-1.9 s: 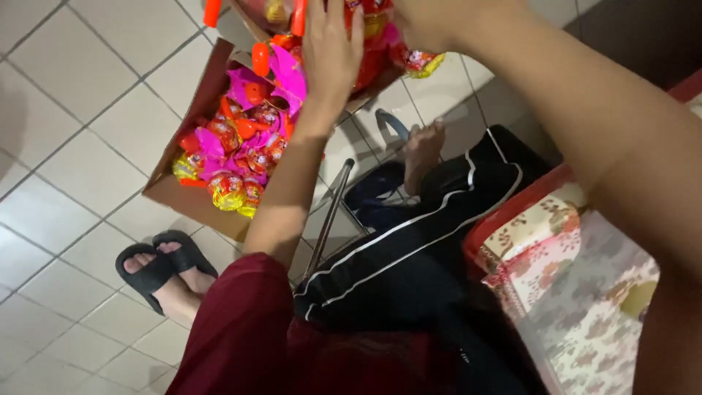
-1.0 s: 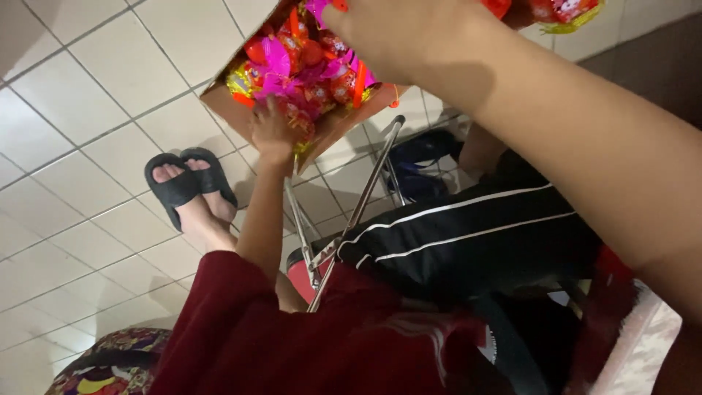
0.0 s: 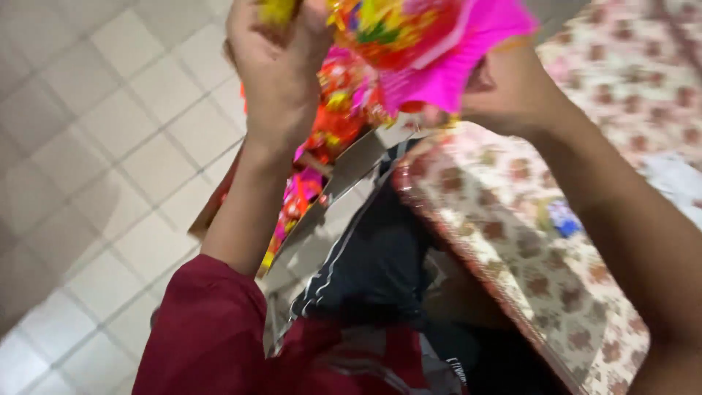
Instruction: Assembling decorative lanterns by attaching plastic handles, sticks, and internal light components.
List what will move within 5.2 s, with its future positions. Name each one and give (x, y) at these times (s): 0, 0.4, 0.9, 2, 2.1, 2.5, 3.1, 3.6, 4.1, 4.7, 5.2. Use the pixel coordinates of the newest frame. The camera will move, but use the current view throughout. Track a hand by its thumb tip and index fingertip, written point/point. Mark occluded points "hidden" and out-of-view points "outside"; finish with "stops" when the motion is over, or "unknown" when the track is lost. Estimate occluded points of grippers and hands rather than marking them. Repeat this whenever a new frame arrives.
red lantern with pink roof and yellow tassel: (411, 33) outside outside outside outside outside outside outside outside outside outside
orange plastic handle tube: hidden (592, 172) (661, 171) (667, 216) (663, 222) (651, 213) (643, 204) (660, 210) (651, 211) (683, 202) (700, 217)
left hand: (312, 19)/outside (577, 174)/(639, 108) (668, 188)/(645, 173) (658, 212)/(695, 216) (660, 222)/(678, 219) (650, 229)/(653, 208) (634, 218)/(662, 205) (671, 229)/(667, 204) (655, 235)/(654, 204) (696, 209)/(678, 201) outside
right hand: (392, 93)/(394, 15) outside outside (692, 250)/(670, 228) (692, 255)/(673, 228) (627, 228)/(641, 235) (639, 226)/(647, 218) (643, 219)/(662, 221) (644, 220)/(662, 220) (632, 214)/(658, 208) (592, 222)/(627, 211)

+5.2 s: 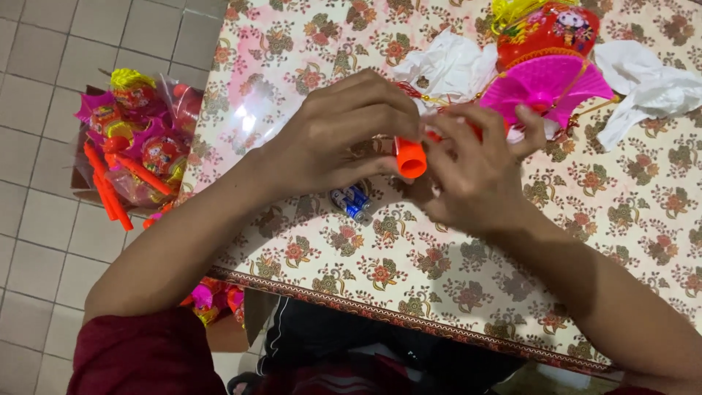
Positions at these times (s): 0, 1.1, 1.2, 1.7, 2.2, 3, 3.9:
red lantern with pink roof and yellow tassel: (546, 60) (552, 63) (552, 63) (552, 63) (552, 63) (552, 63) (569, 62)
orange plastic handle tube: (407, 154) (403, 135) (404, 135) (414, 149) (411, 138) (406, 138) (400, 130)
blue and white battery: (356, 197) (448, 162) (442, 165) hidden hidden hidden hidden
blue and white battery: (348, 205) (348, 205) (348, 205) (348, 205) (359, 198) (440, 167) (439, 131)
left hand: (414, 171)/(417, 138) (425, 162)/(408, 123) (427, 160)/(407, 123) (416, 157)/(420, 145) (409, 131)/(419, 127) (420, 137)/(411, 123) (411, 135)/(432, 96)
right hand: (391, 181)/(421, 144) (452, 170)/(469, 188) (435, 169)/(461, 188) (427, 176)/(424, 174) (384, 205)/(371, 205) (441, 183)/(444, 164) (461, 136)/(470, 124)

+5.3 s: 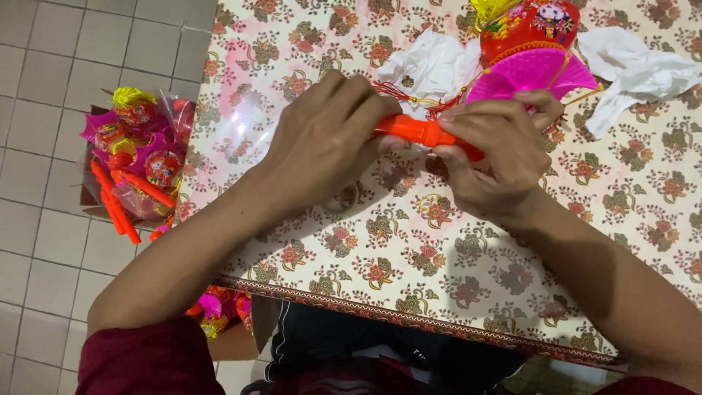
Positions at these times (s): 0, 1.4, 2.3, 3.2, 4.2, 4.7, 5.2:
red lantern with pink roof and yellow tassel: (528, 53) (533, 50) (537, 54) (489, 88) (519, 66) stops
orange plastic handle tube: (393, 125) (387, 125) (375, 71) (357, 48) (351, 57) (352, 48) (349, 58)
left hand: (400, 132)/(387, 114) (403, 144)/(395, 94) (372, 96)/(379, 63) (349, 62)/(369, 49) (340, 62)/(352, 81) (348, 60)/(367, 56) (336, 71)/(354, 79)
right hand: (438, 145)/(443, 129) (442, 140)/(448, 128) (602, 81)/(605, 69) (428, 142)/(534, 91) (499, 116)/(603, 44) (499, 112)/(602, 39) (495, 111)/(598, 37)

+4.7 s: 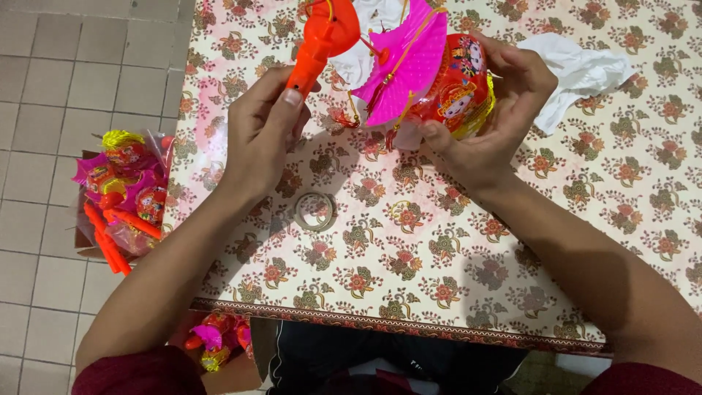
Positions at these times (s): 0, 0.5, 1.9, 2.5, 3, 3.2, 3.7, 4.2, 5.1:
red lantern with pink roof and yellow tassel: (439, 79) (435, 79) (452, 54) (470, 59) stops
orange plastic handle tube: (301, 79) (299, 87) (339, 124) (364, 154) (354, 161) (353, 152) (355, 156) (357, 153) (341, 144)
left hand: (295, 90)/(317, 84) (288, 99)/(309, 105) (339, 117)/(346, 114) (362, 149)/(365, 139) (367, 162)/(351, 140) (366, 165)/(354, 137) (370, 158)/(354, 141) (372, 161)/(357, 140) (360, 154)/(364, 138)
right hand: (435, 121)/(508, 50) (431, 120)/(504, 49) (446, 91)/(455, 46) (381, 169)/(393, 134) (381, 191)/(397, 147) (386, 175)/(396, 138) (388, 175)/(396, 141) (379, 176)/(390, 139) (387, 137)/(379, 120)

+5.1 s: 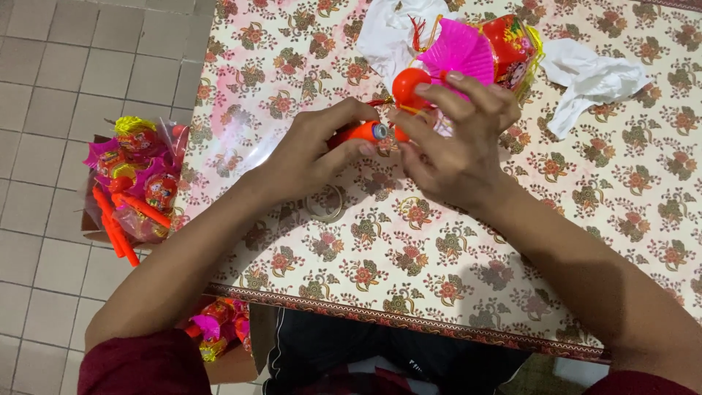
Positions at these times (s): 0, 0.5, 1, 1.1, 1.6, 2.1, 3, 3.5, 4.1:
orange plastic handle tube: (356, 135) (364, 153) (333, 124) (338, 131) (322, 115) (290, 88) (263, 79) (291, 89) (337, 129)
blue and white battery: (380, 132) (390, 156) (335, 210) (330, 205) (324, 206) stops
left hand: (376, 145)/(379, 130) (379, 158)/(388, 145) (331, 136)/(358, 116) (337, 143)/(361, 122) (385, 137)/(378, 142) (356, 95)/(344, 86) (320, 84)/(301, 62) (296, 93)/(313, 76) (345, 155)/(334, 137)
right hand: (400, 132)/(394, 113) (395, 158)/(400, 144) (348, 209)/(344, 201) (355, 204)/(342, 199) (401, 140)/(368, 133) (382, 155)/(373, 145) (347, 201)/(320, 195) (354, 197)/(329, 192) (373, 151)/(357, 141)

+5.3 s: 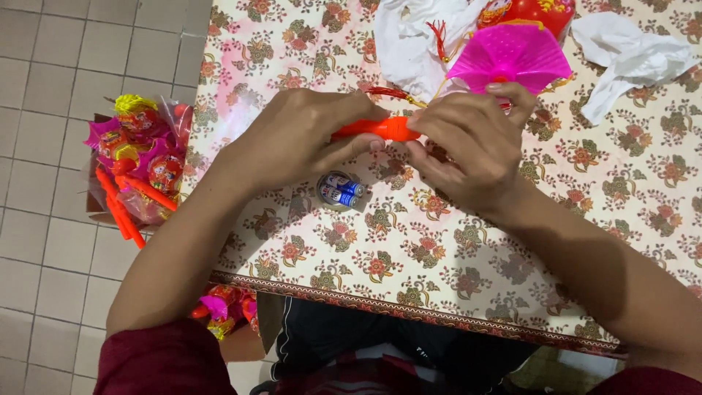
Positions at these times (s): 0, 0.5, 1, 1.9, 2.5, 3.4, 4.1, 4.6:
red lantern with pink roof and yellow tassel: (519, 35) (519, 35) (519, 35) (518, 36) (517, 36) (519, 35) (494, 34) (479, 57)
orange plastic handle tube: (360, 128) (376, 130) (366, 120) (366, 108) (372, 109) (381, 109) (319, 33) (322, 43)
left hand: (380, 145)/(379, 124) (382, 142)/(389, 117) (388, 140)/(357, 110) (385, 118)/(372, 88) (383, 116)/(373, 86) (360, 93)/(391, 77) (303, 33)/(328, 57) (335, 52)/(341, 20)
right hand: (405, 133)/(414, 128) (413, 139)/(416, 122) (425, 129)/(430, 116) (431, 123)/(438, 105) (433, 121)/(440, 104) (442, 128)/(440, 112) (483, 59)/outside (528, 56)/(532, 16)

